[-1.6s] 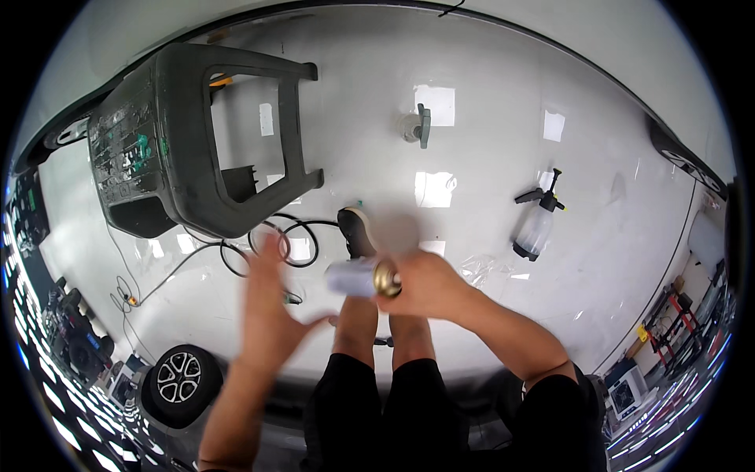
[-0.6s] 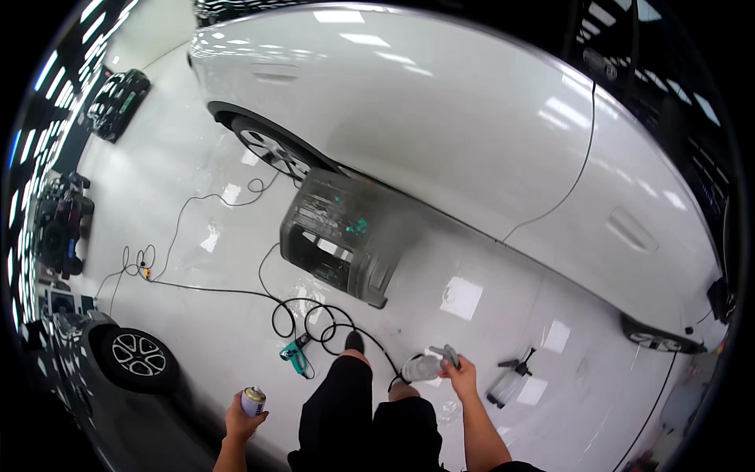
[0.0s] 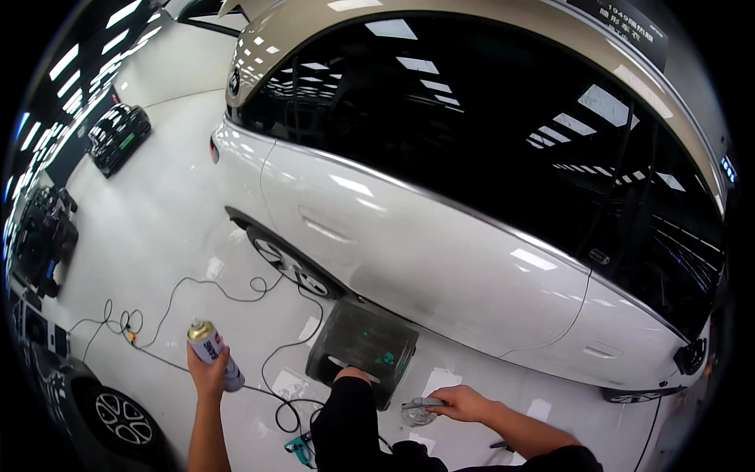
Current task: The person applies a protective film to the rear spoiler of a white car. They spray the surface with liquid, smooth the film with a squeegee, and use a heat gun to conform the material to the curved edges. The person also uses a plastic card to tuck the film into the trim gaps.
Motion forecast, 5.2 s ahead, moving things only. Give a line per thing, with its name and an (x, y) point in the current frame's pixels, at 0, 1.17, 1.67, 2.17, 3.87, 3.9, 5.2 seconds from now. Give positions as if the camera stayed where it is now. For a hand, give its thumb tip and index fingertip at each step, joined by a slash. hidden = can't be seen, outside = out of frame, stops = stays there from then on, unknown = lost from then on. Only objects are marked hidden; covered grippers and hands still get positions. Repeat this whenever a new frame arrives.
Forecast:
white aerosol can with gold top: (214, 354) hidden hidden outside hidden hidden hidden
clear spray bottle with grey trigger: (420, 412) hidden hidden outside hidden hidden hidden

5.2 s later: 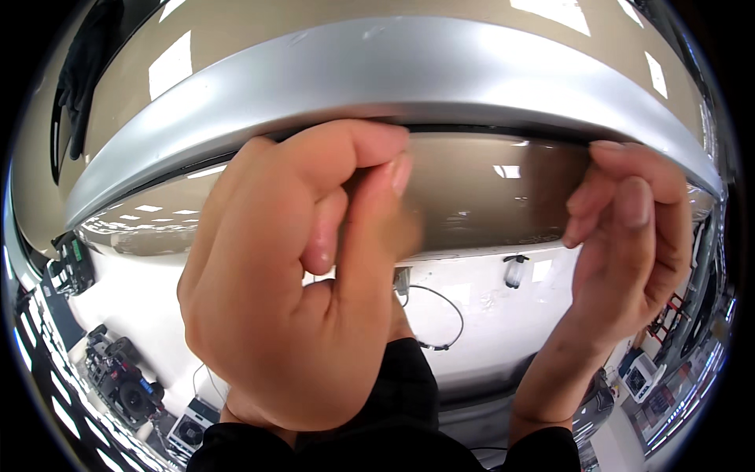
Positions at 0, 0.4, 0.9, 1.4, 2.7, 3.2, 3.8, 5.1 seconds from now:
left hand: (359, 168)/(356, 136) (383, 144)/(378, 135) (349, 221)/(350, 194) (290, 261)/(285, 250) (394, 177)/(398, 183) (390, 173)/(390, 173) (479, 189)/(477, 173) (246, 232)/(239, 218)
right hand: (644, 181)/(599, 135) (588, 176)/(569, 131) (446, 181)/(428, 163) (472, 177)/(451, 188) (543, 301)/(545, 276) (524, 335)/(526, 313) (524, 204)/(506, 176) (484, 190)/(452, 170)

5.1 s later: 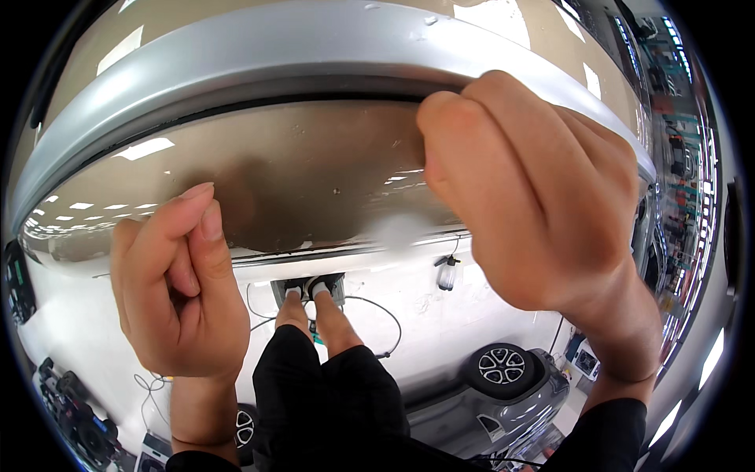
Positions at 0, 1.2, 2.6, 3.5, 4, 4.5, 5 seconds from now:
left hand: (202, 209)/(200, 186) (368, 155)/(382, 118) (321, 209)/(362, 170) (272, 234)/(357, 86) unknown
right hand: (467, 152)/(453, 124) (464, 163)/(472, 150) (506, 181)/(536, 107) unknown

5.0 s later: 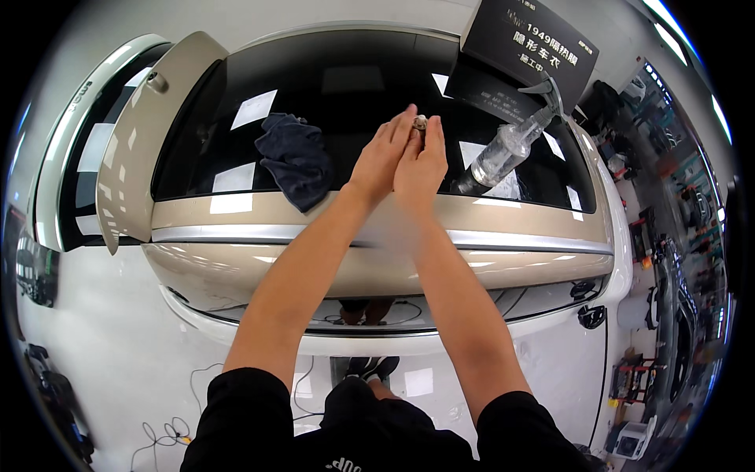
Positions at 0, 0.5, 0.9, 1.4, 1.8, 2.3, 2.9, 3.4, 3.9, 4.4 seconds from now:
white aerosol can with gold top: (418, 136) (422, 174) stops
left hand: (416, 146)/(418, 112) (388, 250)/(386, 231) (410, 255)/(413, 243) (435, 248)/(436, 245) (439, 246)/(440, 244) (441, 241)/(444, 238) (437, 240)/(439, 236) (435, 245)/(441, 240) (428, 249)/(437, 241) (426, 248)/(437, 240)
right hand: (421, 131)/(431, 118) (524, 261)/(503, 234) (497, 292)/(486, 280) (489, 289)/(476, 281) (484, 270)/(474, 262) (469, 253)/(466, 237) (462, 242)/(458, 230) (457, 238)/(454, 228) (458, 248)/(456, 235) (457, 255)/(450, 239)

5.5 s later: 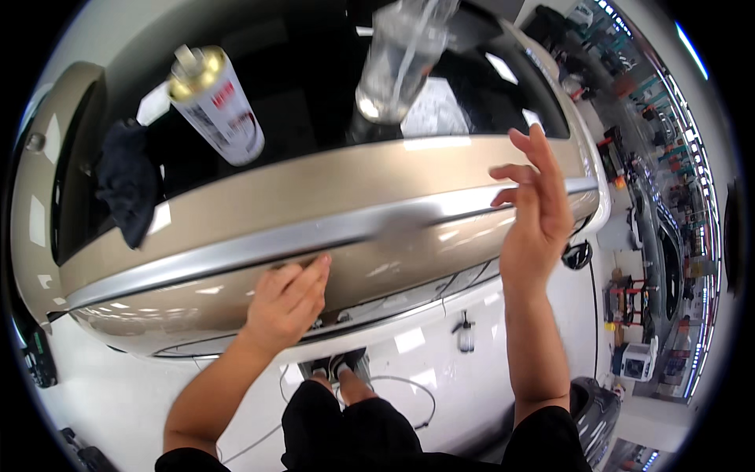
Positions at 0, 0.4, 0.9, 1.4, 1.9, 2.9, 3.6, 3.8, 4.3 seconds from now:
clear spray bottle with grey trigger: (401, 57) (429, 84) (466, 374) (389, 376) (394, 372) (375, 375) (483, 352) (428, 117) (395, 72)
left hand: (320, 298)/(326, 284) (336, 304)/(346, 291) (332, 297)/(340, 284) (330, 305)/(342, 289) (340, 304)/(358, 276) (332, 309)/(355, 279) (196, 245)/(195, 239) (196, 231)/(195, 234) (183, 234)/(183, 235)
right hand: (501, 166)/(525, 131) outside (408, 336)/(406, 314) (355, 312)/(359, 309) (349, 312)/(356, 303) (344, 326)/(356, 319) (693, 246)/(664, 148) outside outside

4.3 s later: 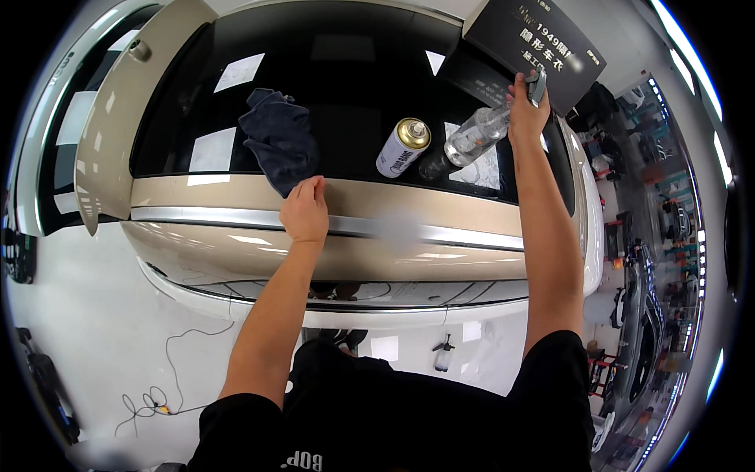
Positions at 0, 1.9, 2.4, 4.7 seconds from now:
clear spray bottle with grey trigger: (484, 130) (461, 84) (461, 84) hidden
left hand: (321, 179)/(318, 180) (299, 165)/(295, 155) (321, 178)/(311, 176) (329, 219)/(326, 207)
right hand: (517, 73)/(528, 71) (362, 415)/(361, 414) (422, 437)/(425, 439) (503, 235)/(505, 225)

